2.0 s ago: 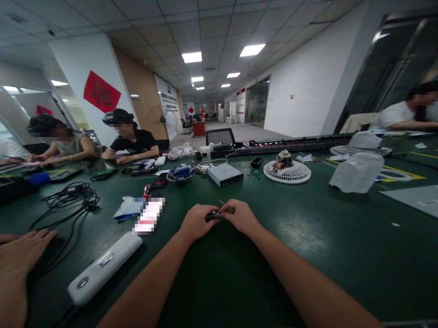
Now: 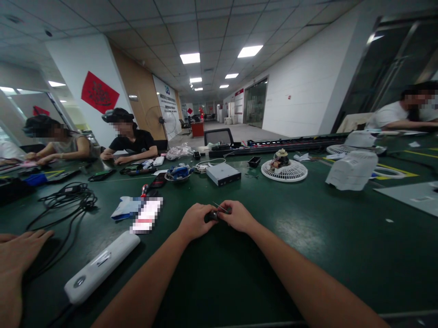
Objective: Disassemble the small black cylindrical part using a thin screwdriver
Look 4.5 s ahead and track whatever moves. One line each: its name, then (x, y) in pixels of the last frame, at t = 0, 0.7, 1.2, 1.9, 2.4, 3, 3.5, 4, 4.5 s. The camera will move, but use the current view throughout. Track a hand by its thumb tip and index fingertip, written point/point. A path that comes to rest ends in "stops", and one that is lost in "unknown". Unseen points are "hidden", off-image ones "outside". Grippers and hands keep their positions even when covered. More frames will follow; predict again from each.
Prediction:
small black cylindrical part: (211, 217) (212, 215) (211, 213) (210, 213) (211, 214) (205, 208) (208, 210) (207, 205) (206, 205)
thin screwdriver: (222, 209) (219, 206) (219, 206) (217, 208) (220, 210) (222, 206) (222, 207) (227, 201) (223, 206)
small dark round end cap: hidden hidden hidden hidden hidden (211, 206) (213, 208) (220, 210) hidden
left hand: (215, 222)/(217, 213) (215, 220)/(218, 211) (215, 219)/(218, 209) (214, 218)/(218, 211) (215, 219)/(217, 212) (209, 212)/(210, 206) (211, 214)/(214, 206) (206, 209)/(211, 202) (207, 209)/(208, 202)
right hand: (218, 215)/(218, 213) (218, 213)/(215, 209) (220, 212)/(215, 207) (219, 213)/(214, 208) (218, 213)/(215, 209) (223, 208)/(216, 206) (222, 210)/(216, 209) (225, 205)/(228, 208) (222, 212)/(222, 210)

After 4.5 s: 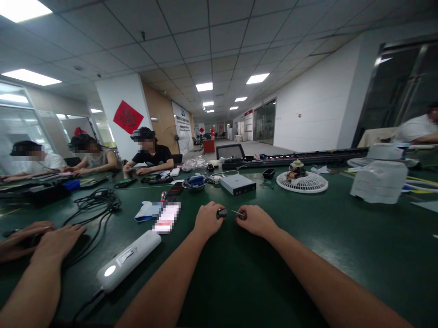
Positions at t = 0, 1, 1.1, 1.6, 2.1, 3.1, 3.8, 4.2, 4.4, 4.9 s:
small black cylindrical part: (222, 213) (229, 220) (229, 219) (231, 217) (224, 213) (228, 217) (223, 213) (223, 213) (225, 215) (229, 216)
left hand: (223, 217)/(224, 210) (233, 226)/(235, 218) (234, 225)/(235, 216) (233, 223)/(236, 215) (226, 219)/(227, 211) (226, 218)/(233, 215) (222, 217)/(226, 210) (225, 217)/(226, 209) (227, 219)/(226, 208) (233, 222)/(235, 212)

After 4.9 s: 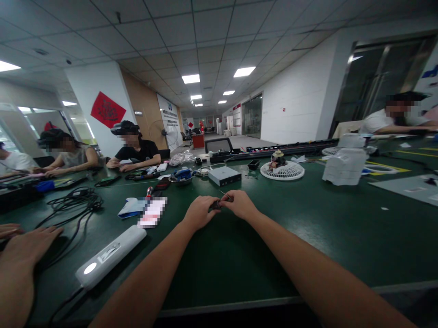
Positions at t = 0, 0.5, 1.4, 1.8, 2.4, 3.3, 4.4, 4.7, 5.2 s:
left hand: (219, 211)/(221, 202) (219, 212)/(220, 203) (212, 209)/(213, 202) (211, 209)/(216, 203) (208, 205)/(211, 199) (217, 209)/(216, 200) (216, 213)/(219, 206) (214, 211)/(215, 203) (215, 211)/(216, 203)

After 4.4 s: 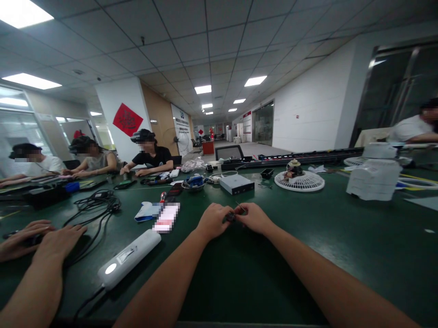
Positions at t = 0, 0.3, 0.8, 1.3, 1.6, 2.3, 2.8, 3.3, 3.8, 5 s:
small black cylindrical part: (229, 218) (226, 215) (226, 215) (224, 213) (224, 214) (228, 215) (227, 216) (227, 216) (224, 214) (220, 211)
left hand: (229, 222)/(232, 215) (227, 220)/(227, 211) (227, 220)/(229, 212) (224, 216)/(226, 210) (226, 217)/(225, 210) (232, 221)/(230, 213) (232, 222)/(232, 214) (231, 224)/(232, 215) (228, 219)/(228, 211) (222, 214)/(223, 206)
right hand: (233, 217)/(234, 216) (237, 210)/(235, 204) (238, 216)/(234, 217) (237, 216)/(241, 216) (237, 219)/(239, 218) (236, 214)/(233, 213) (235, 215)/(236, 216) (236, 215)/(235, 215) (241, 211)/(240, 211) (238, 213)/(239, 214)

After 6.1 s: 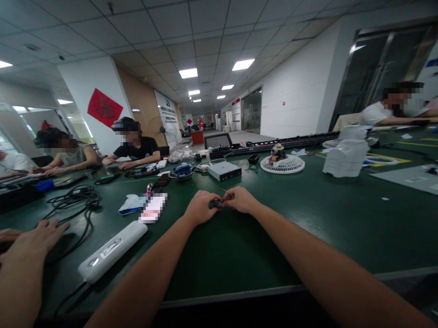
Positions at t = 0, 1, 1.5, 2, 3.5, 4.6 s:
right hand: (222, 205)/(223, 204) (221, 199)/(221, 200) (222, 202)/(226, 208) (227, 197)/(224, 193) (226, 204)/(225, 205) (222, 202)/(224, 201)

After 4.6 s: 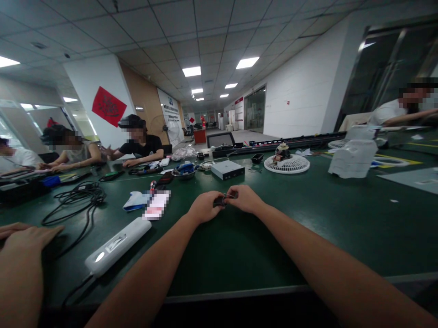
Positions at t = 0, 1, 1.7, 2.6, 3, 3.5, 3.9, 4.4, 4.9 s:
left hand: (222, 208)/(225, 200) (217, 204)/(218, 197) (216, 204)/(220, 197) (216, 204)/(221, 196) (215, 203)/(218, 196) (221, 207)/(223, 199) (221, 206)/(226, 200) (215, 201)/(216, 193) (216, 203)/(218, 196)
right hand: (225, 201)/(227, 200) (228, 196)/(226, 194) (227, 203)/(224, 202) (231, 204)/(230, 204) (226, 199)/(229, 198) (227, 201)/(225, 198) (224, 202)/(226, 200) (228, 192)/(226, 191) (228, 198)/(224, 198)

